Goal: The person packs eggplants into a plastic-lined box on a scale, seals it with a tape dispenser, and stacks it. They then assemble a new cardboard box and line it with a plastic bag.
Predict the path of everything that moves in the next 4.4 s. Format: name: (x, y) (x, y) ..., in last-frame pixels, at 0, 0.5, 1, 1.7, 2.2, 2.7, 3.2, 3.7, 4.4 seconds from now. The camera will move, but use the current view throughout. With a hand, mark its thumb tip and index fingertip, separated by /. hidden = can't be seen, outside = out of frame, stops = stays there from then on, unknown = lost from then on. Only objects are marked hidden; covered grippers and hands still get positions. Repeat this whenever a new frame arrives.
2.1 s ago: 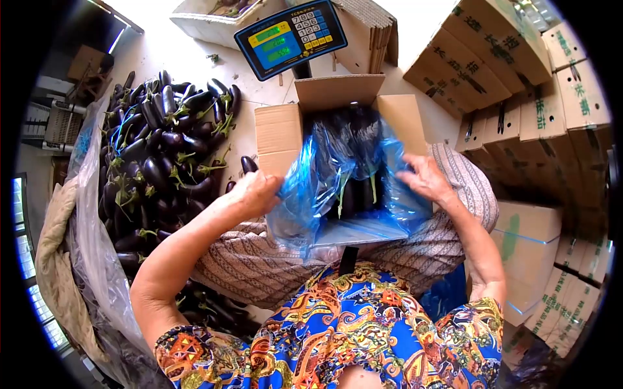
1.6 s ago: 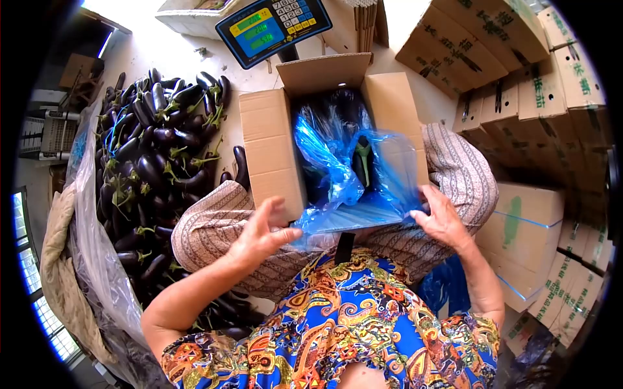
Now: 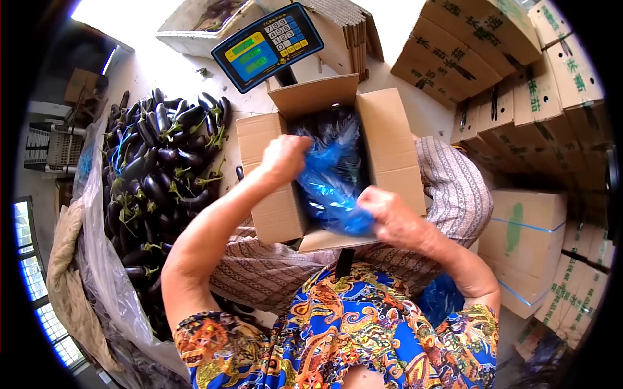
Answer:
blue plastic liner bag: (333, 180) (338, 183) (336, 175) (335, 170) (329, 168) (319, 165) (331, 158) (327, 164) (324, 162)
left hand: (299, 154)/(306, 152) (318, 187)/(313, 149) (293, 185)/(297, 177) (316, 200)/(316, 196) (312, 207)/(312, 201) (366, 163)/(368, 157) (379, 248)/(378, 242) (318, 147)/(329, 139) (324, 229)/(330, 226)
right hand: (368, 218)/(355, 214) (377, 197)/(369, 180) (390, 157)/(386, 153) (370, 151)/(385, 124) (350, 161)/(342, 158) (320, 152)/(316, 152) (328, 184)/(320, 180) (335, 189)/(333, 186) (331, 185)/(326, 180)

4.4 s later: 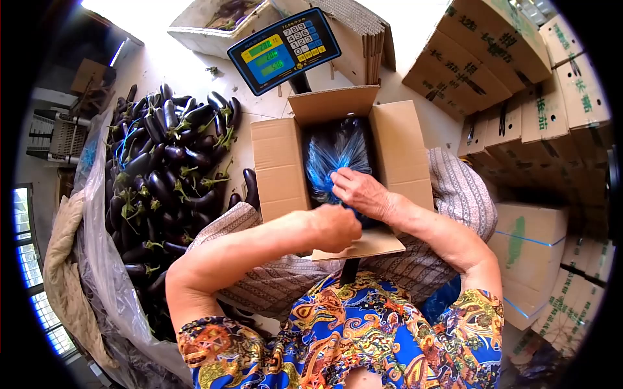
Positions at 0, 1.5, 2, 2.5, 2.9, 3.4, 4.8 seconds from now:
cardboard box: (343, 173) (343, 175) (353, 172) (334, 174) (324, 175) (341, 175) (347, 143)
left hand: (335, 237)/(340, 235) (340, 193)/(342, 150) (341, 209)/(343, 157) (338, 204)/(342, 155) (289, 133)/(267, 102) (339, 157)/(313, 121) (343, 124)/(334, 85)
right hand: (343, 194)/(338, 189) (352, 209)/(361, 183) (359, 208)/(369, 164) (353, 216)/(366, 177) (337, 222)/(339, 185) (343, 202)/(340, 182) (392, 129)/(389, 107)

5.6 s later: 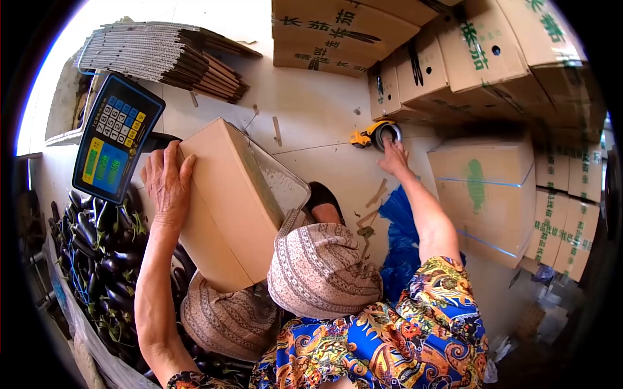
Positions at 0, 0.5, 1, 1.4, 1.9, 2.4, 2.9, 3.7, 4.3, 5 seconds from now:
yellow tape dispenser: (378, 136) (363, 173) (345, 158) (169, 231) (148, 259) (147, 259) (147, 259) (200, 227) (189, 235) (180, 241)
left hand: (190, 157)/(175, 141) (188, 158)/(176, 143) (186, 157)/(174, 149) (182, 160)/(172, 157) (127, 222)/(137, 201) (144, 239)/(157, 236) (148, 235)/(158, 235) (176, 219)/(182, 221) (159, 201)/(151, 190) (189, 159)/(171, 153)
right hand: (378, 161)/(387, 137) (366, 182)/(376, 163) (356, 158)/(352, 142) (226, 249)/(201, 175) (194, 248)/(174, 218) (186, 253)/(163, 224) (185, 252)/(161, 225) (226, 237)/(204, 205) (230, 234)/(205, 205) (238, 234)/(212, 203)

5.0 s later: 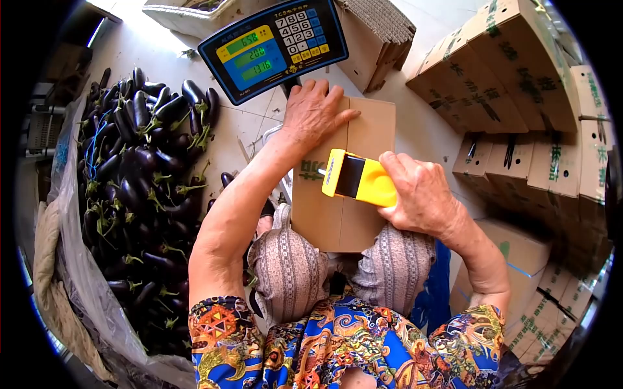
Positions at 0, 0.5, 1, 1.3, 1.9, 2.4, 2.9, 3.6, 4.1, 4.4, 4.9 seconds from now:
cardboard box: (343, 177) (343, 177) (342, 173) (346, 178) (333, 174) (320, 171) (321, 170) (346, 189) (323, 176) (318, 176) (310, 174)
yellow tape dispenser: (358, 179) (399, 181) (409, 181) (411, 185) (332, 175) (320, 177) (410, 199) (413, 207) (310, 177) (314, 180) (406, 205)
left hand: (354, 115)/(334, 97) (352, 112)/(333, 96) (304, 96)/(304, 92) (305, 135)/(323, 135) (284, 139)/(291, 129) (283, 137)/(282, 127) (282, 135)/(280, 127) (301, 145)/(320, 151) (292, 135)/(285, 120) (288, 130)/(284, 123) (280, 130)/(275, 129)
right hand: (384, 203)/(389, 166) (422, 198)/(422, 166) (413, 193)/(419, 171) (412, 199)/(418, 176) (361, 196)/(363, 163) (350, 199)/(356, 165) (417, 215)/(429, 195) (419, 219)/(427, 198) (341, 196)/(347, 165) (345, 204)/(351, 169) (413, 217)/(423, 199)

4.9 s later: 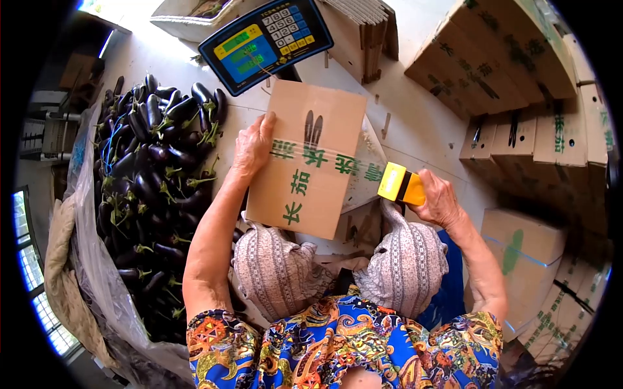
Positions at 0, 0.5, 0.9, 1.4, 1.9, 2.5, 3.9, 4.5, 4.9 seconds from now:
cardboard box: (307, 159) (301, 161) (304, 160) (368, 177) (342, 186) (341, 157) (343, 173) stops
yellow tape dispenser: (402, 185) (398, 185) (365, 167) (461, 149) (390, 159) (451, 155) (451, 158) (460, 150) (425, 117)
left hand: (271, 114)/(269, 116) (270, 113)/(269, 119) (271, 111)/(269, 109) (382, 190)/(396, 143) (278, 183)/(280, 189) (274, 105)/(276, 99) (238, 154)/(259, 150) (256, 153)/(267, 156) (290, 176)/(288, 175)
right hand: (410, 198)/(419, 177) (413, 201)/(416, 182) (381, 175)/(381, 166) (471, 139)/(458, 130) (385, 145)/(380, 141) (466, 149)/(438, 137) (468, 155)/(453, 143) (474, 142)/(462, 143) (416, 117)/(436, 113)

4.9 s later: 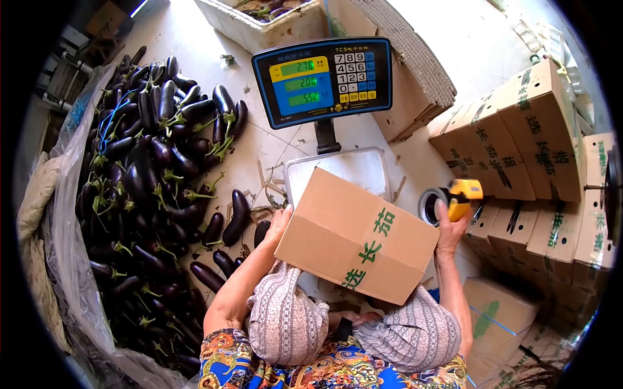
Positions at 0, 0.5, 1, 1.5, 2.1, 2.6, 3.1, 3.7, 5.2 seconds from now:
cardboard box: (356, 235) (353, 242) (359, 239) (361, 231) (355, 224) stops
yellow tape dispenser: (451, 201) (452, 201) (459, 200) (457, 194) (473, 217) (408, 241) (380, 237) (363, 234) (369, 233)
left hand: (298, 219)/(294, 215) (280, 209)/(295, 217) (293, 208)/(305, 215) (298, 205)/(302, 203) (326, 187)/(346, 174) (382, 218)/(383, 220) (342, 202)/(341, 205) (238, 171)/(241, 183) (304, 167)/(310, 162)
right hand: (443, 201)/(460, 199) (446, 201)/(462, 195) (451, 202)/(467, 198) (448, 194)/(465, 191) (454, 240)/(488, 211) (397, 266)/(424, 229) (382, 267)/(402, 228) (375, 262)/(389, 228) (375, 254)/(379, 222)

